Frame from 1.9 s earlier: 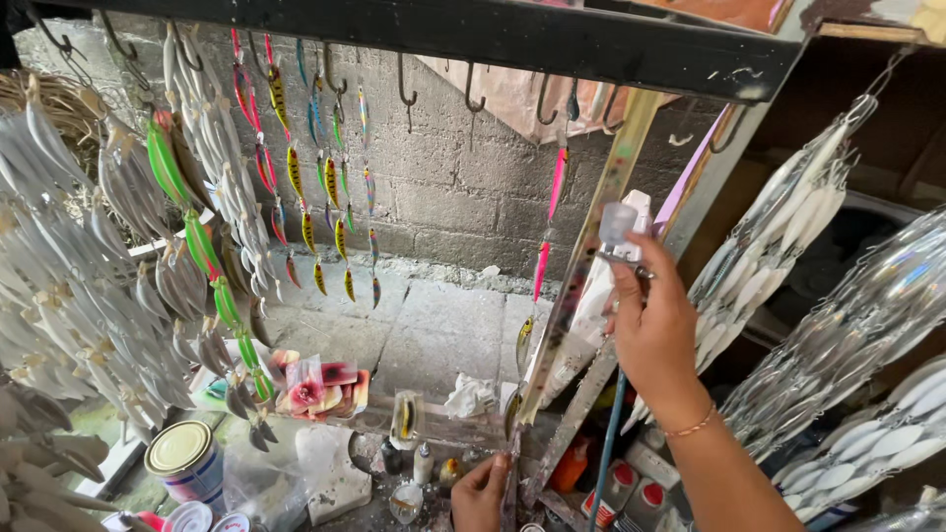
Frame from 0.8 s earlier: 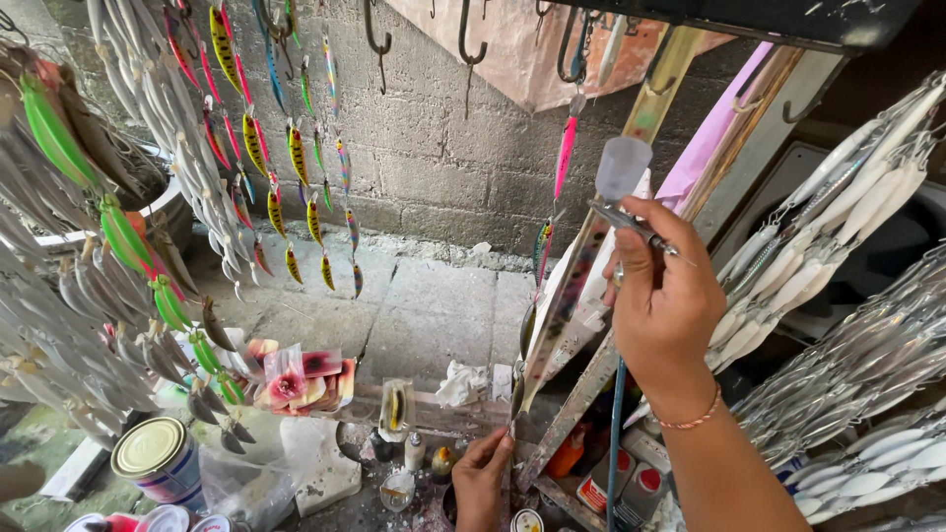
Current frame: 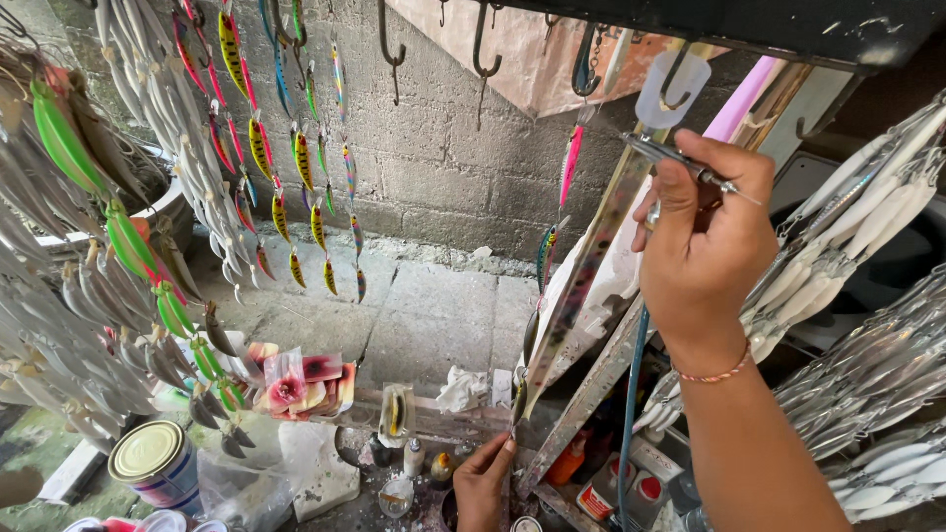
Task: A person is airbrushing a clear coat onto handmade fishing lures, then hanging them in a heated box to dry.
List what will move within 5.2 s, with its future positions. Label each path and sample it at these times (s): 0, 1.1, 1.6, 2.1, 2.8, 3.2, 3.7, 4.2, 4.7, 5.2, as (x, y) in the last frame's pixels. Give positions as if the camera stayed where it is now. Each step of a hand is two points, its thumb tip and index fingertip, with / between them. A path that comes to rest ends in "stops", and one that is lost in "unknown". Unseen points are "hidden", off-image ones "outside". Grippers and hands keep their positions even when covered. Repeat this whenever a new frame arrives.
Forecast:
silver airbrush with translucent cup: (668, 157) (629, 243) (653, 204) (676, 159) (670, 158) (639, 223) (633, 241) (657, 129) (662, 132) (649, 135)
right hand: (676, 166)/(686, 152) (636, 261)/(634, 235) (660, 224)/(673, 206) (694, 170)/(687, 146) (686, 171)/(681, 145) (646, 241)/(660, 224) (639, 256)/(642, 231) (666, 138)/(680, 123) (675, 139)/(690, 125) (663, 147)/(664, 125)

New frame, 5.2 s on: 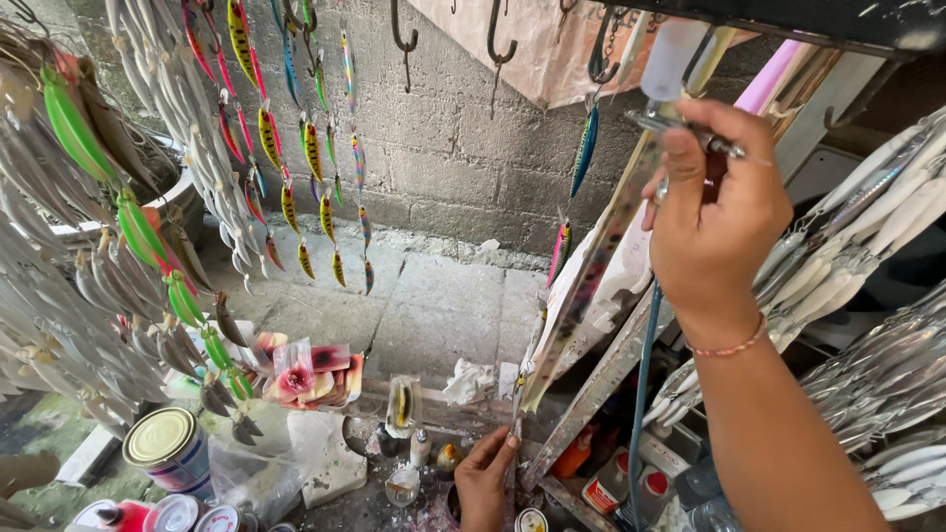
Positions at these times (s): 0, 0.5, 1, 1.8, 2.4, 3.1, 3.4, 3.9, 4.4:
silver airbrush with translucent cup: (667, 126) (679, 187) (648, 233) (688, 177) (685, 199) (704, 148) (649, 307) (660, 281) (643, 307)
left hand: (514, 440)/(508, 428) (520, 445)/(512, 433) (515, 443)/(511, 429) (518, 442)/(513, 431) (518, 442)/(514, 432) (523, 445)/(520, 433) (523, 447)/(520, 435) (532, 452)/(531, 439) (541, 459)/(536, 445)
right hand: (681, 138)/(682, 115) (691, 199)/(704, 186) (654, 248)/(669, 231) (698, 187)/(716, 175) (689, 217)/(709, 202) (717, 166)/(710, 136) (655, 326)/(683, 280) (668, 299)/(669, 270) (651, 328)/(662, 309)

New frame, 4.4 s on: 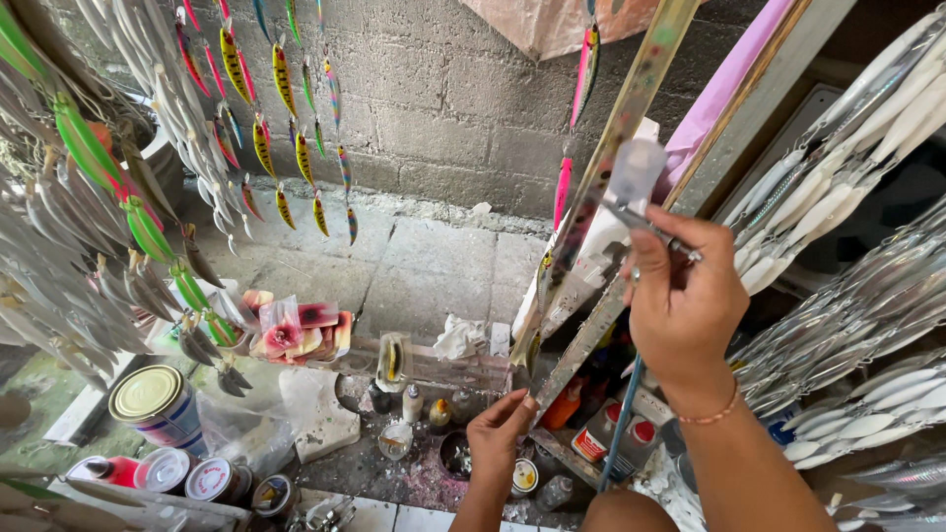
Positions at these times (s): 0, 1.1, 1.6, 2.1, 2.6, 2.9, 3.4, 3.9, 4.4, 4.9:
silver airbrush with translucent cup: (636, 222) (646, 201) (617, 268) (622, 261) (643, 219) (618, 264) (619, 274) (633, 246) (652, 194) (645, 197)
right hand: (644, 242)/(656, 223) (656, 218)/(658, 195) (624, 286)/(626, 262) (627, 282)/(638, 267) (653, 240)/(662, 220) (626, 284)/(634, 266) (629, 294)/(631, 269) (643, 271)/(656, 255) (661, 214)/(670, 193) (656, 215)/(670, 201)

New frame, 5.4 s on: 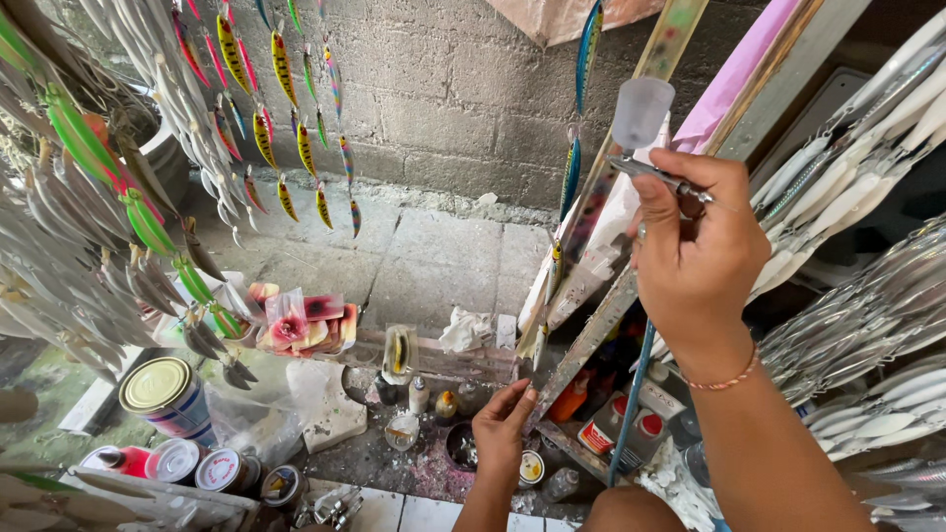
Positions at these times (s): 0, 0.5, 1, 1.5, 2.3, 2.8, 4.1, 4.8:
silver airbrush with translucent cup: (645, 171) (649, 179) (624, 265) (626, 269) (636, 270) (648, 239) (635, 241) (619, 311)
right hand: (648, 179)/(660, 167) (655, 190)/(663, 168) (633, 287)/(635, 258) (631, 294)/(645, 278) (646, 289)/(649, 264) (657, 263)/(673, 249) (641, 261)/(653, 241) (615, 334)/(604, 317)

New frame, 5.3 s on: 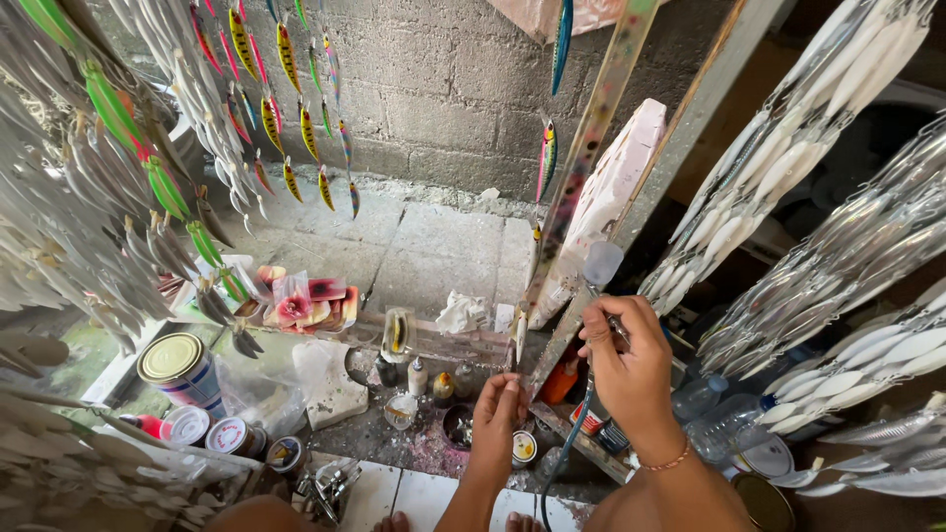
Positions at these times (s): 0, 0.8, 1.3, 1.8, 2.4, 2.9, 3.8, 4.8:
silver airbrush with translucent cup: (600, 300) (600, 327) (596, 328) (605, 292) (602, 259) (604, 268) (590, 337) (605, 295)
left hand: (513, 383)/(519, 384) (520, 396)/(537, 391) (528, 393)/(538, 385) stops
right hand: (591, 316)/(585, 316) (602, 339)/(603, 317) (600, 347)/(605, 321) (610, 310)/(621, 297) (606, 274)/(612, 254) (609, 286)/(617, 262) (593, 349)/(596, 331) (607, 311)/(621, 296)

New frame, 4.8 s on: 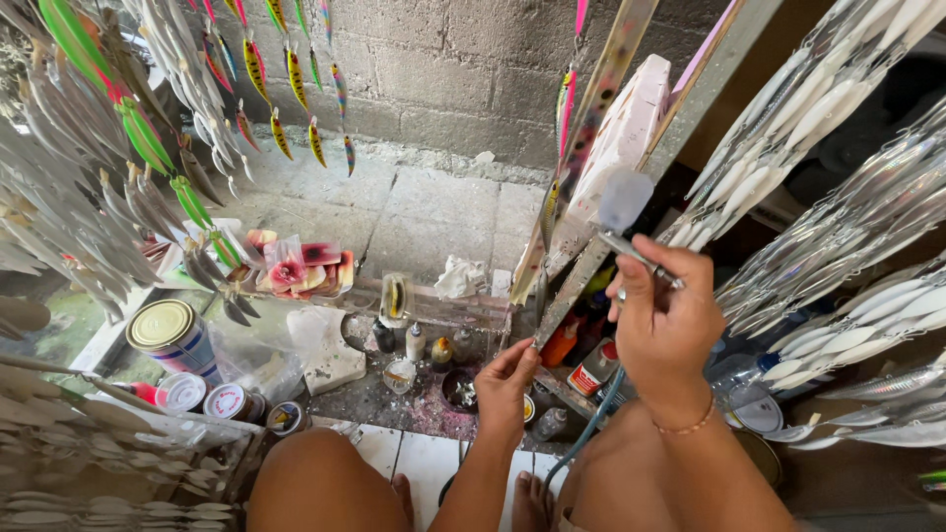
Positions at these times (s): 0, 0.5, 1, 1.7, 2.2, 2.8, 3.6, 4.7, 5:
silver airbrush with translucent cup: (625, 248) (635, 229) (620, 257) (623, 213) (607, 197) (632, 214) (630, 257) (634, 222) (597, 320)
right hand: (628, 265)/(642, 249) (644, 243)/(647, 224) (621, 272)/(635, 260) (628, 231)/(642, 221) (607, 206)/(620, 197) (636, 228)/(651, 213) (629, 271)/(644, 259) (639, 234)/(647, 215) (593, 340)/(612, 303)

